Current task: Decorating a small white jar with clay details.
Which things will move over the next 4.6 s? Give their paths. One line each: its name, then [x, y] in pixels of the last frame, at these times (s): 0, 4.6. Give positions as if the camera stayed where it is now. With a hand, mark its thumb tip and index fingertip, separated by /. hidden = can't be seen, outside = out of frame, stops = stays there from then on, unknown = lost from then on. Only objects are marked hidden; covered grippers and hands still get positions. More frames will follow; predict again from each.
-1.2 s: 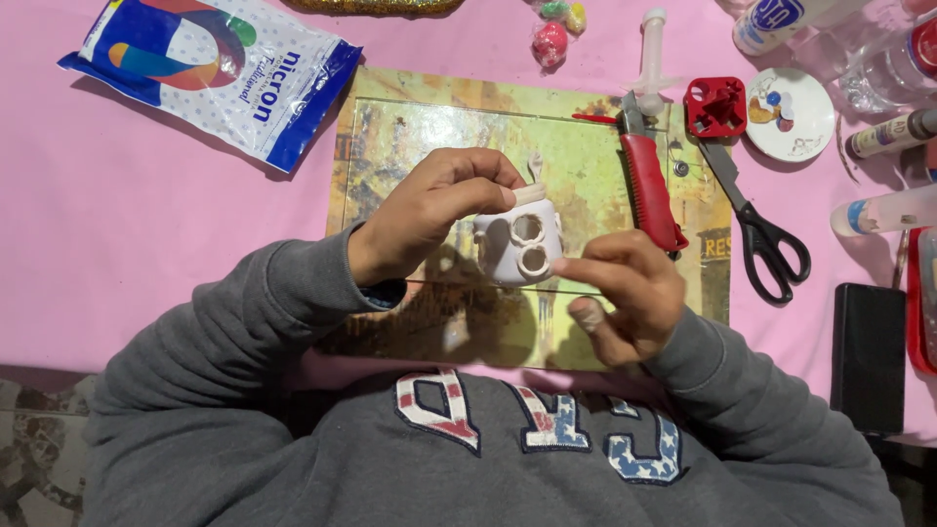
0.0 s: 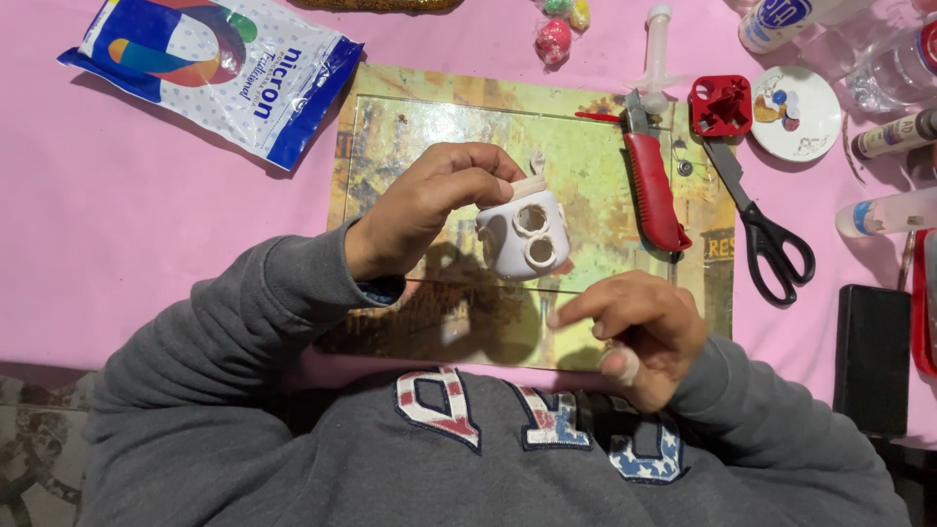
left hand: [503, 185]/[523, 190] outside
right hand: [608, 360]/[597, 330] [761, 236]/[694, 237]

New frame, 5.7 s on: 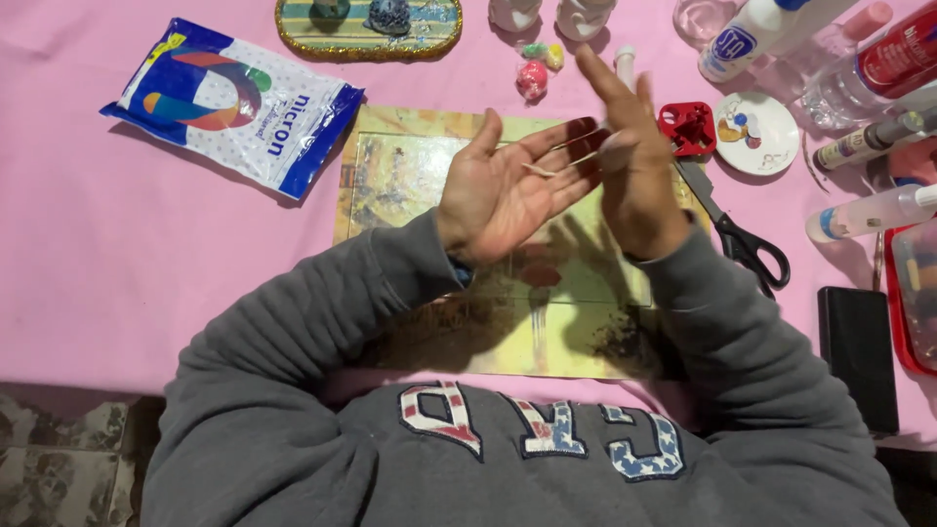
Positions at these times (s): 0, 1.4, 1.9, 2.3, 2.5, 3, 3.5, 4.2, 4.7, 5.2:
small piece of pale clay: [539, 170] [515, 169] [519, 198] [525, 235] hidden hidden hidden hidden hidden hidden
translucent plastic syringe extruder: [625, 70] [625, 70] [625, 70] [625, 70] [625, 70] [609, 91] [596, 207] [561, 348] [567, 246] [552, 242]
left hand: [490, 107]/[586, 129] [511, 173]/[514, 166] [522, 125]/[527, 130] [524, 167]/[592, 137] [567, 201]/[609, 156] [511, 139]/[489, 177] [546, 200]/[559, 159] [527, 323]/[498, 341] [544, 241]/[552, 219] [538, 214]/[504, 249]
right hand: [629, 143]/[578, 57] [539, 145]/[525, 145] [559, 143]/[530, 141] [505, 194]/[509, 125] [534, 221]/[489, 142] [603, 43]/[634, 98] [607, 202]/[574, 210] [547, 368]/[544, 376] [567, 266]/[552, 283] [556, 269]/[553, 238]

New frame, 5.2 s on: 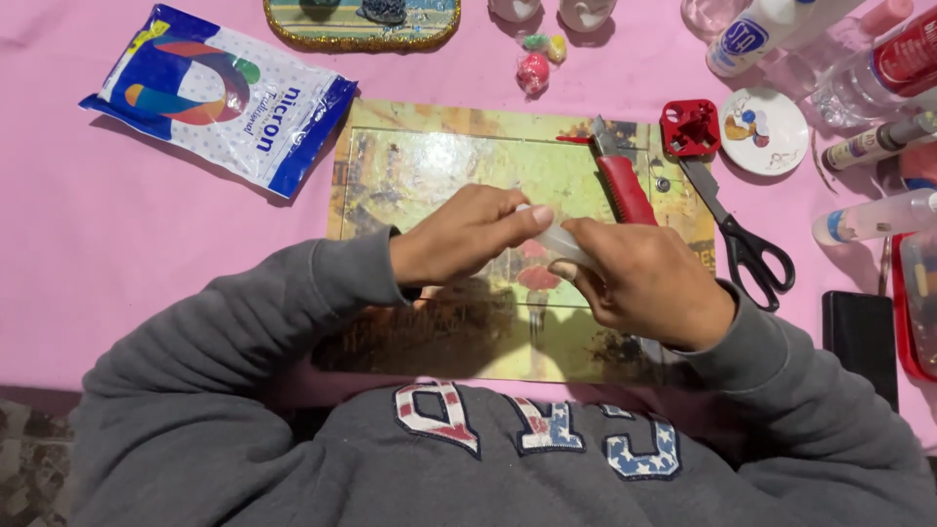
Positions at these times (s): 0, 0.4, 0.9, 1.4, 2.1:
translucent plastic syringe extruder: [562, 242] [572, 283] [542, 278] [570, 293] [546, 271]
left hand: [548, 210]/[511, 246] [544, 297]/[541, 251] [524, 233]/[489, 285] [540, 299]/[518, 259] [528, 236]/[494, 283]
right hand: [564, 267]/[563, 235] [550, 304]/[557, 311] [556, 289]/[558, 268] [563, 321]/[550, 304] [577, 268]/[562, 249]

